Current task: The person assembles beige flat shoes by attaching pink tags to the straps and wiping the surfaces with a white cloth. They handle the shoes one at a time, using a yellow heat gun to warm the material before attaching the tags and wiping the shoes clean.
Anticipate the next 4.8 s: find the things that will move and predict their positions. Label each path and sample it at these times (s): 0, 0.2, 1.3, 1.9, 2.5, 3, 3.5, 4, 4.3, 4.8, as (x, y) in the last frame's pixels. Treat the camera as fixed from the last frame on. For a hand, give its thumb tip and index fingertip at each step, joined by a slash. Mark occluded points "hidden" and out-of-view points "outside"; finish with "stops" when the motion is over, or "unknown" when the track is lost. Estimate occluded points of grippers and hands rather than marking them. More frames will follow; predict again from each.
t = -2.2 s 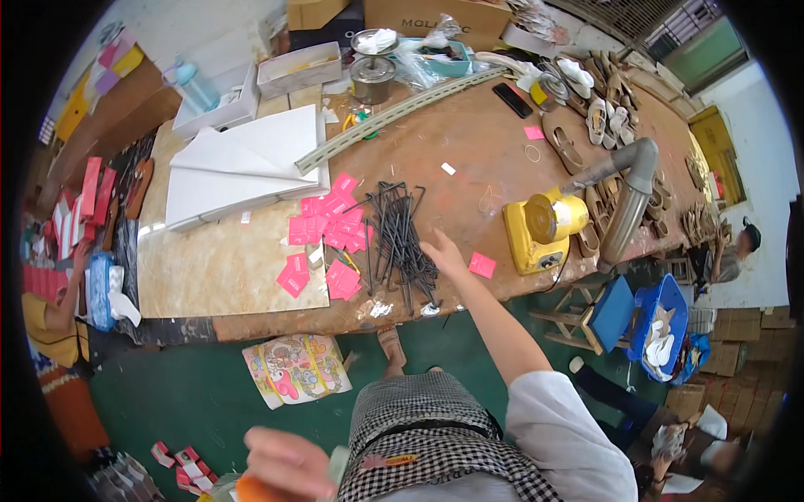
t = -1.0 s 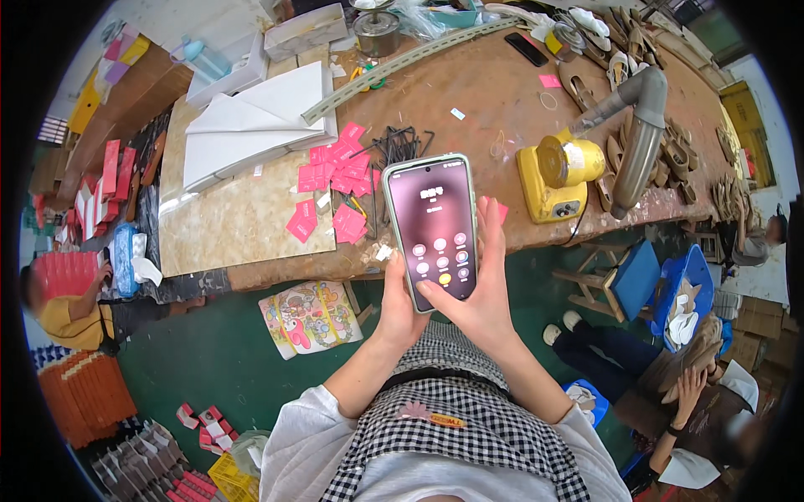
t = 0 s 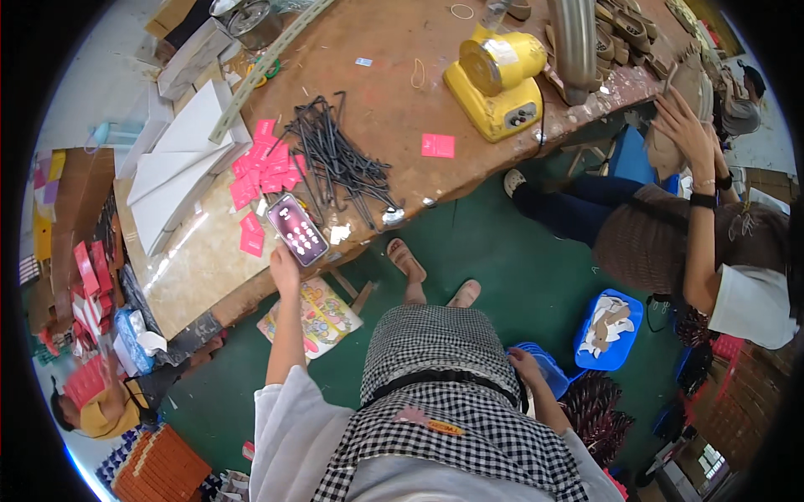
bunch of black plastic sticks: hidden hidden (456, 229) (435, 369) (440, 366) (454, 418) (481, 408) (477, 394) (479, 393) (469, 402)
left hand: (280, 241)/(290, 249) (302, 274)/(295, 262) (427, 347)/(430, 338) (459, 402)/(469, 396) (463, 431)/(454, 427) (482, 461)/(481, 456) (505, 430)/(509, 430) (495, 438)/(491, 437) (497, 432)/(492, 429) (492, 436)/(488, 431)
right hand: (507, 357)/(510, 348) (506, 332)/(506, 323) (447, 252)/(454, 249) (462, 402)/(455, 397) (447, 473)/(448, 468) (474, 465)/(473, 461) (475, 438)/(476, 436) (486, 440)/(488, 436) (494, 433)/(494, 430) (511, 435)/(514, 431)

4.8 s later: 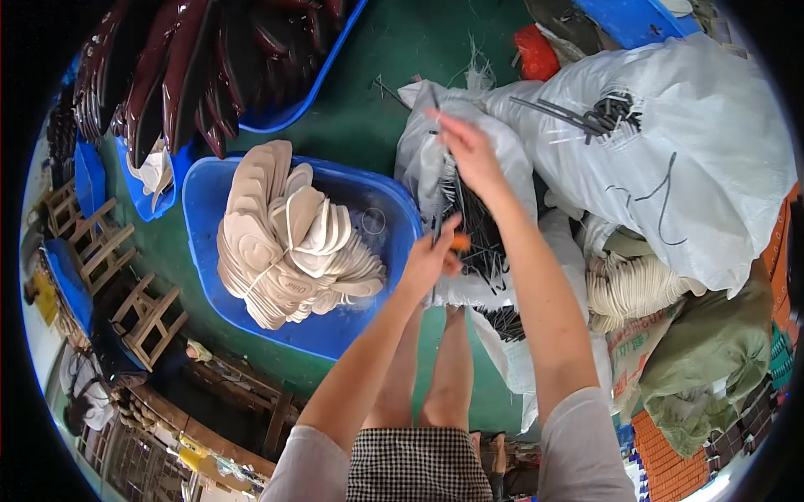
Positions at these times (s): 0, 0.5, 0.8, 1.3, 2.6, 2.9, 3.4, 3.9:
bunch of black plastic sticks: (438, 226) (396, 201) (387, 258) (378, 371) outside outside outside (251, 500)
left hand: (452, 231)/(455, 222) (405, 185)/(411, 166) (401, 248)/(413, 232) (386, 380)/(400, 374) outside outside outside outside
right hand: (447, 131)/(433, 120) (498, 191)/(503, 186) (478, 184)/(496, 185) (499, 187)/(511, 190) outside outside outside outside

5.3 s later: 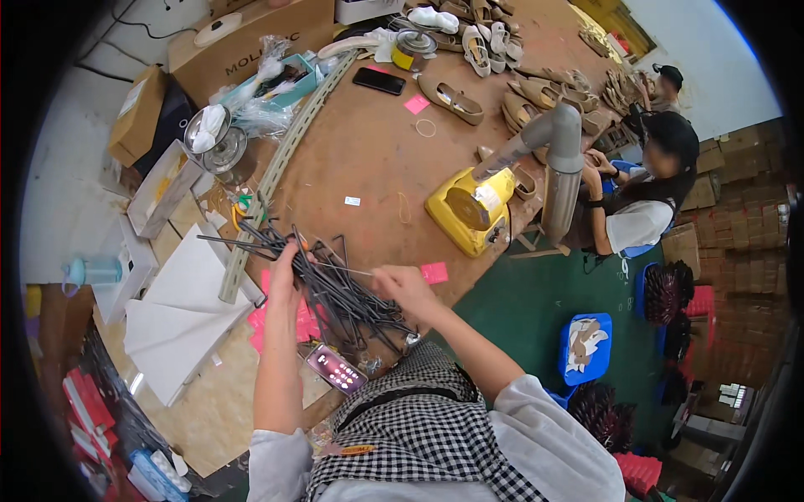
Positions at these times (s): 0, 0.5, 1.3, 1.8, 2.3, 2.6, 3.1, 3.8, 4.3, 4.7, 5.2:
bunch of black plastic sticks: (279, 248) (325, 222) (338, 276) stops
pink paper tag: (433, 272) (433, 272) (433, 272) (433, 272) (433, 272) (433, 272) (433, 272) (433, 272) (439, 280) (417, 302) (319, 360)
thin white string: (345, 269) (451, 341) hidden hidden hidden hidden hidden hidden hidden hidden hidden
left hand: (298, 240)/(303, 241) (328, 244)/(321, 222) (278, 313)/(273, 291) (277, 317)/(266, 310) (286, 306)/(280, 302) (293, 310)/(289, 309) (284, 290)/(276, 288) (295, 361)/(293, 363) (325, 395)/(323, 396) (298, 375)/(295, 373) (305, 348)/(309, 343)
right hand: (378, 274)/(381, 287) (480, 339)/(479, 353) (529, 424)/(534, 423) (443, 353)/(439, 341) (481, 390)/(479, 387) (477, 387)/(474, 382) (487, 387)/(483, 382) (450, 307)/(448, 293) (436, 285)/(445, 269) (431, 283)/(425, 290) (305, 364)/(301, 351)

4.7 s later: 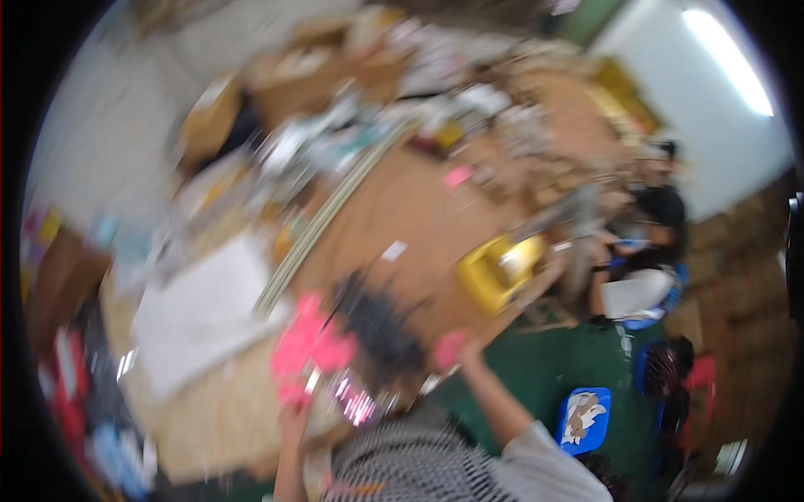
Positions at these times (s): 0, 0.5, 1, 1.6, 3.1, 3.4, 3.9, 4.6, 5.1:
pink paper tag: (447, 350) (345, 384) (349, 391) (297, 377) hidden hidden hidden hidden hidden
beige flat shoe with strap: hidden hidden hidden hidden (538, 255) (538, 255) (547, 277) (521, 377) (560, 337)
left hand: (313, 396)/(309, 394) (335, 370)/(338, 366) (338, 390)/(342, 386) (295, 343)/(296, 347) (438, 414)/(432, 410) (444, 415)/(439, 411) (486, 406)/(478, 402) (511, 393)/(485, 387) (544, 369)/(519, 349)
right hand: (463, 334)/(457, 340) (335, 382)/(334, 369) (341, 388)/(341, 376) (375, 382)/(370, 367) (558, 282)/(556, 283) (541, 302)/(541, 309) (544, 304)/(537, 302) (528, 309)/(517, 314) (554, 308)/(540, 307)

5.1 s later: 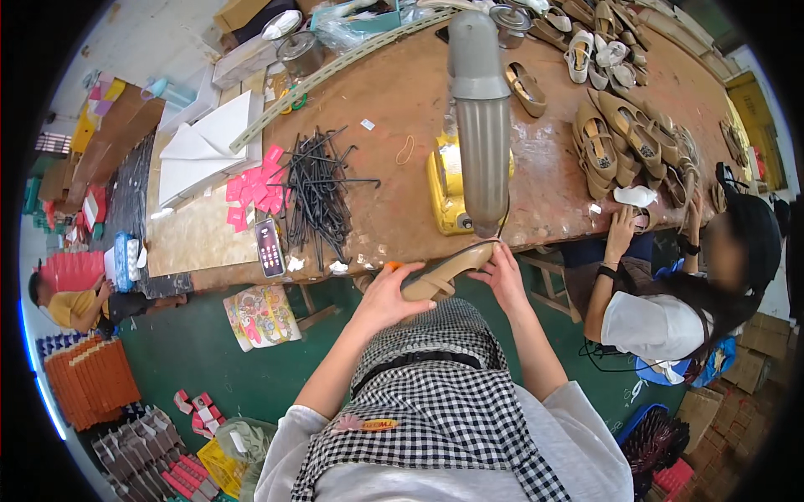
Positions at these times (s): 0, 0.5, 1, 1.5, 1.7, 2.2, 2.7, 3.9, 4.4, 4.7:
beige flat shoe with strap: (448, 270) (491, 246) (479, 259) (477, 257) (487, 256) (379, 306) (211, 256) (211, 250) (208, 237) (199, 235)
left hand: (429, 307)/(416, 266) (450, 272)/(437, 226) (430, 276)/(426, 248) (416, 237)/(423, 274) (427, 232)/(432, 274) (361, 277)/(387, 303) (218, 264)/(226, 257) (216, 259)/(218, 250) (212, 252)/(212, 239) (209, 253)/(209, 236)
right hand: (498, 245)/(485, 238) (553, 244)/(543, 230) (539, 241)/(526, 237) (540, 238)/(522, 259) (549, 239)/(535, 267) (457, 261)/(441, 260) (293, 270)/(294, 261) (278, 258)/(282, 249) (243, 185)/(246, 181) (235, 162)/(240, 158)

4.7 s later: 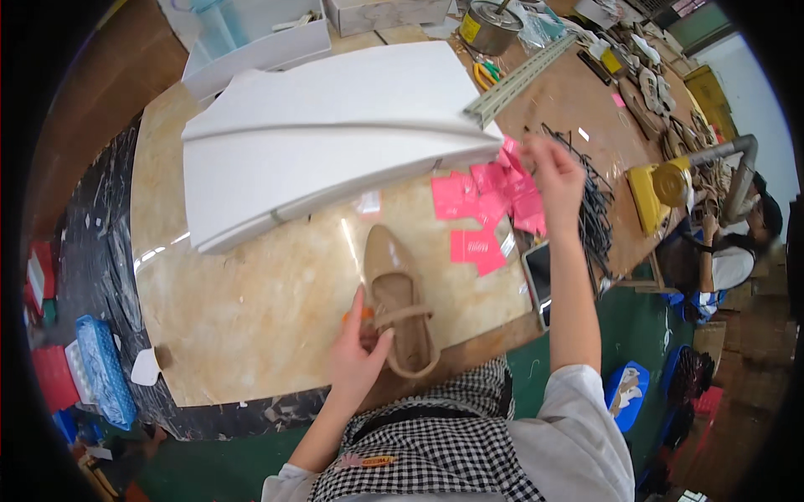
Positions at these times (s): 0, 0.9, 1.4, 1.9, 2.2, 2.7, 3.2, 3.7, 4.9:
pink tag with string: (509, 154) (434, 265) (446, 278) (450, 283) (452, 285) (453, 282) (432, 314) (410, 345) (400, 330)
left hand: (387, 335)/(369, 300) (386, 322)/(378, 321) (378, 328)/(371, 319) (382, 326)/(375, 316) (378, 325)/(372, 311) (377, 317)/(372, 319) (365, 305)/(373, 321) (366, 308)/(370, 304) (376, 313)/(376, 309)
right hand: (533, 146)/(526, 140) (404, 294)/(400, 288) (402, 309)/(395, 303) (397, 307)/(396, 302) (397, 309)/(396, 305) (400, 310)/(397, 304) (417, 320)/(408, 315) (407, 325)/(396, 321) (389, 307)/(385, 303)

